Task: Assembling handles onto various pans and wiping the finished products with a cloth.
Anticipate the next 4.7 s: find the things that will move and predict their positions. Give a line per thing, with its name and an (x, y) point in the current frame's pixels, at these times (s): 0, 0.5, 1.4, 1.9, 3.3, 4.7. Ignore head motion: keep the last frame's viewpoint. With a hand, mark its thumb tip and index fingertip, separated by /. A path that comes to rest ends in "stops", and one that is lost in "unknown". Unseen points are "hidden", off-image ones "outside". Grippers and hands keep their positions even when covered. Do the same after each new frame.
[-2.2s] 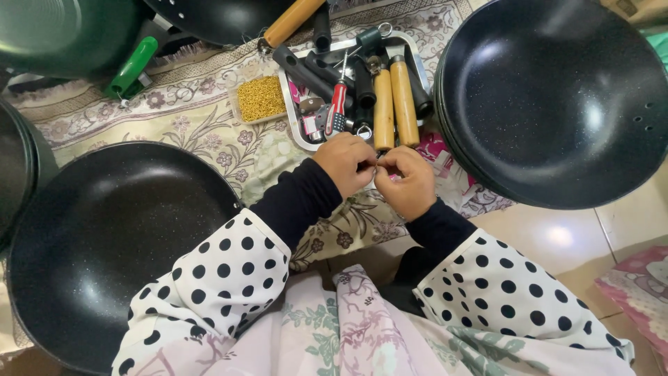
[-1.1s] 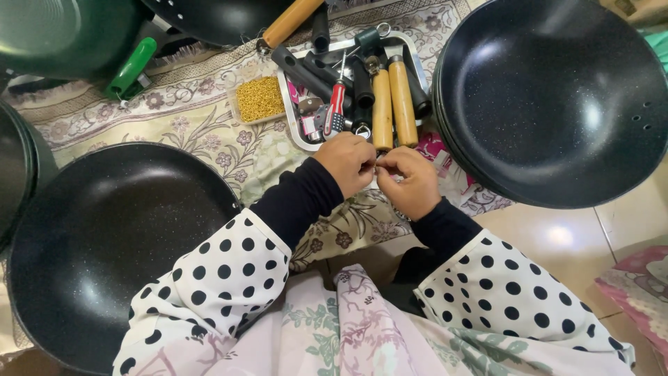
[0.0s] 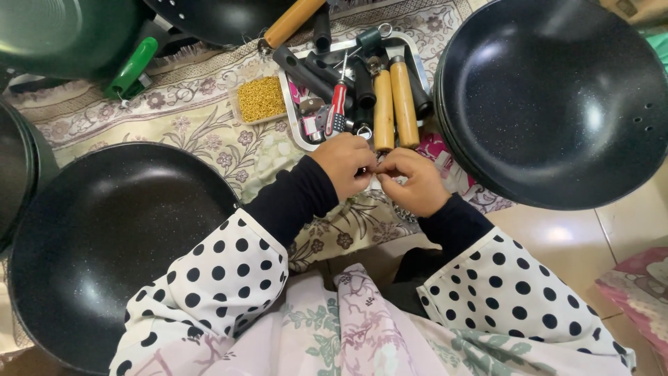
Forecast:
green pan with black interior and grey handle: (120, 251) (120, 251) (103, 268) (103, 266) (197, 234) (152, 246)
pale stained wiping cloth: (273, 161) (273, 161) (273, 161) (273, 161) (293, 166) (173, 209)
pink and white paper tag: (375, 183) (379, 180) (351, 190) (336, 196) hidden hidden
left hand: (370, 172)/(369, 171) (361, 177)/(364, 153) (145, 248)/(136, 216) (92, 236)/(72, 213) (88, 239)/(66, 225) (84, 240)/(61, 213)
right hand: (380, 174)/(378, 169) (392, 169)/(387, 165) (350, 180)/(334, 158) (336, 158)/(317, 139) (310, 189)/(299, 181) (168, 223)/(142, 207)

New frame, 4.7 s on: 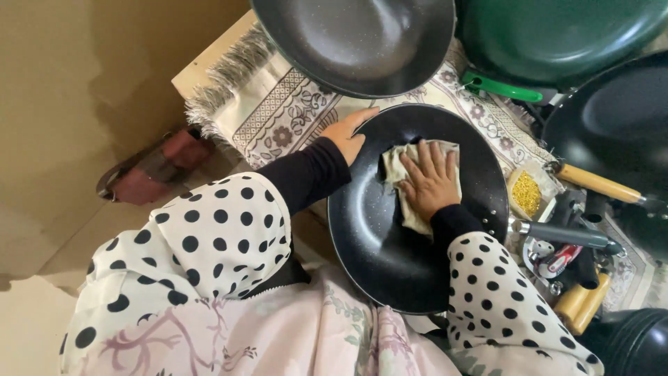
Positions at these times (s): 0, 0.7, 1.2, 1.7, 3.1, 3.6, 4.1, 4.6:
green pan with black interior and grey handle: (417, 207) (419, 211) (423, 209) (420, 212) (424, 216) stops
pale stained wiping cloth: (417, 183) (440, 246) (368, 205) (464, 184) (501, 198) (385, 172) (432, 254) (393, 199)
left hand: (362, 134)/(380, 105) (367, 137)/(378, 116) (364, 138)/(375, 116) (363, 142)/(374, 117) (359, 142)/(369, 121) stops
right hand: (400, 184)/(402, 155) (417, 261)/(414, 220) (341, 218)/(350, 181) (440, 186)/(446, 156) (457, 205)/(465, 173) (345, 176)/(364, 143) (402, 274)/(398, 238) (356, 214)/(359, 172)

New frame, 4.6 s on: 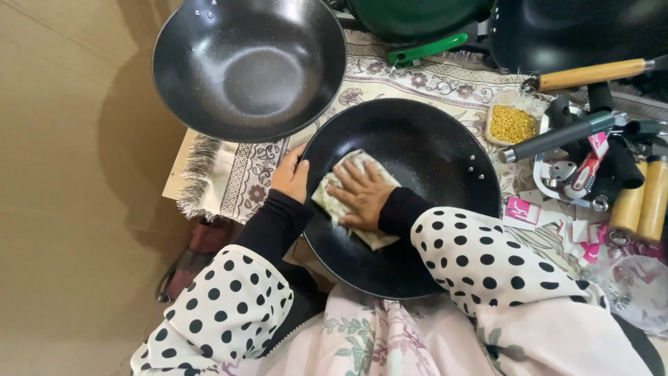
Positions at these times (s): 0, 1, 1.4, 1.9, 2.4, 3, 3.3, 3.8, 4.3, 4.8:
green pan with black interior and grey handle: (402, 196) (397, 194) (394, 187) (394, 191) (391, 193) (392, 191) (392, 197) (401, 198) (392, 201) (375, 201)
pale stained wiping cloth: (355, 196) (375, 134) (328, 214) (438, 223) (381, 124) (374, 264) (444, 203) (349, 201) (428, 287) (503, 141)
left hand: (304, 160)/(307, 142) (306, 160)/(307, 143) (302, 152)/(307, 139) (306, 162)/(305, 144) (301, 159)/(305, 143) (302, 157)/(302, 143) (306, 157)/(304, 144) (307, 161)/(306, 144) (304, 174)/(300, 148) (296, 173)/(295, 145)
right hand: (339, 223)/(325, 187) (349, 150)/(353, 115) (309, 229)/(304, 191) (423, 252)/(408, 215) (363, 141)/(356, 111) (366, 281)/(346, 251) (429, 223)/(415, 194) (329, 233)/(317, 190) (425, 286)/(408, 268) (478, 164)/(490, 141)

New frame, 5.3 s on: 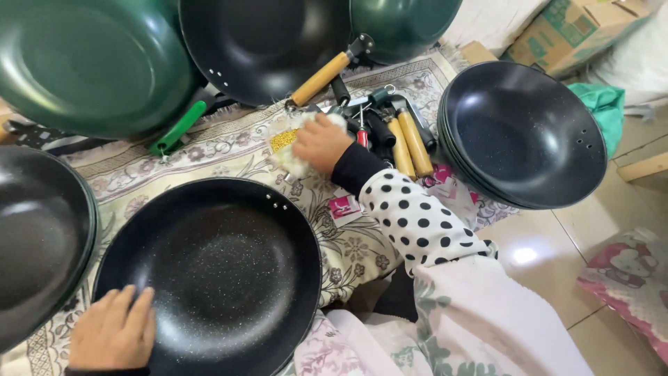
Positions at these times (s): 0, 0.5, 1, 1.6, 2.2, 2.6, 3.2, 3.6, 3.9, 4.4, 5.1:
green pan with black interior and grey handle: (209, 280) (205, 281) (213, 283) (218, 287) (220, 283) (223, 285) (240, 293) (291, 266) (301, 255) (221, 292) (175, 305)
pale stained wiping cloth: (303, 146) (302, 148) (312, 142) (308, 160) (319, 188) (323, 262) (334, 250) (367, 216) (366, 194) (320, 219) (187, 326)
pink and white paper tag: hidden hidden hidden hidden hidden hidden hidden outside (165, 45) outside outside
left hand: (149, 302)/(148, 289) (169, 323)/(162, 298) (171, 316)/(167, 294) (169, 303)/(162, 284) (201, 273)/(194, 255) (289, 201)/(280, 180) (320, 158)/(297, 147) (260, 88)/(225, 68) (116, 80)/(116, 72) outside (3, 281)/(1, 281)
right hand: (301, 149)/(303, 150) (300, 143)/(302, 150) (325, 123)/(325, 133) (317, 154)/(304, 154) (339, 191)/(318, 172) (302, 271)/(306, 248) (333, 267)/(326, 238) (366, 235)/(355, 222) (367, 206)/(364, 184) (318, 248)/(317, 221) (205, 344)/(173, 298)

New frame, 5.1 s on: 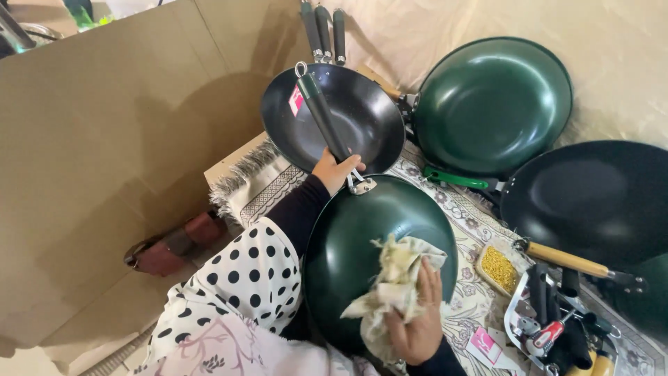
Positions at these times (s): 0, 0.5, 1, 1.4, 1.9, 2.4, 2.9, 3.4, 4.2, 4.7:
green pan with black interior and grey handle: (378, 261) (369, 268) (377, 265) (384, 258) (375, 275) (379, 276) (386, 267) (380, 271) (380, 269) (376, 272)
pale stained wiping cloth: (397, 287) (382, 204) (452, 286) (365, 298) (395, 212) (455, 299) (365, 272) (444, 219) (373, 329) (371, 225)
pink and white paper tag: (296, 99) (299, 110) (309, 112) (316, 108) hidden hidden hidden hidden (305, 125) (304, 121)
left hand: (357, 157)/(348, 153) (356, 170)/(339, 158) (363, 165)/(348, 158) (367, 165)/(352, 156) (370, 169)/(350, 154) (366, 171)/(354, 160) (359, 168)/(344, 166) (358, 174)/(340, 170) (350, 175)/(338, 172) (352, 171)/(341, 170)
right hand: (391, 308)/(412, 266) (381, 206)/(389, 190) (449, 291)/(450, 276) (347, 343)/(356, 299) (395, 215)/(398, 198) (447, 303)/(451, 280) (347, 322)/(348, 266) (444, 218)/(445, 208) outside/(363, 334) (357, 234)/(377, 207)

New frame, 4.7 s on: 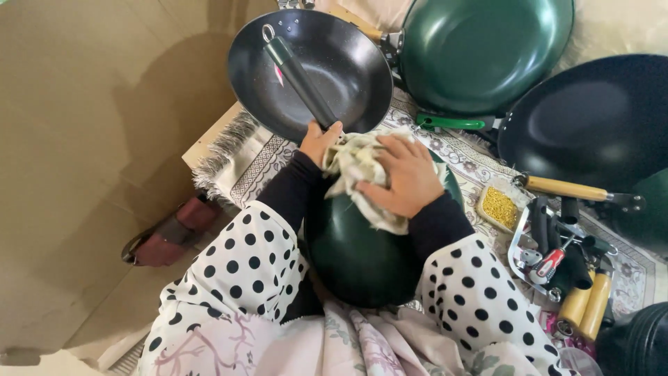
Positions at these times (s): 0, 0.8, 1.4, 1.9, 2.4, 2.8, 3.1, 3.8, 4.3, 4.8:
green pan with black interior and grey handle: (378, 221) (386, 219) (386, 214) (383, 219) (384, 216) (388, 213) (384, 221) (385, 216) (400, 214) (394, 214)
pale stained wiping cloth: (367, 175) (437, 267) (350, 217) (461, 181) (436, 271) (369, 223) (384, 164) (444, 271) (379, 197) (467, 173)
pink and white paper tag: (279, 74) (281, 63) (275, 51) (268, 63) (279, 66) (288, 68) (293, 69) hidden hidden (299, 62)
left hand: (339, 122)/(328, 123) (350, 134)/(335, 118) (363, 131)/(341, 123) (355, 137)/(333, 127) (354, 130)/(336, 126) (354, 130)/(337, 126) (356, 133)/(338, 128) (358, 134)/(341, 127) (360, 134)/(342, 124) (367, 137)/(349, 127)
right hand: (354, 187)/(371, 157) (422, 292)/(453, 256) (336, 259)/(330, 212) (460, 184)/(462, 175) (406, 302)/(450, 251) (346, 263)/(342, 224) (376, 173)/(392, 148) (404, 301)/(485, 251) (353, 238)/(355, 189) (469, 176)/(473, 166)

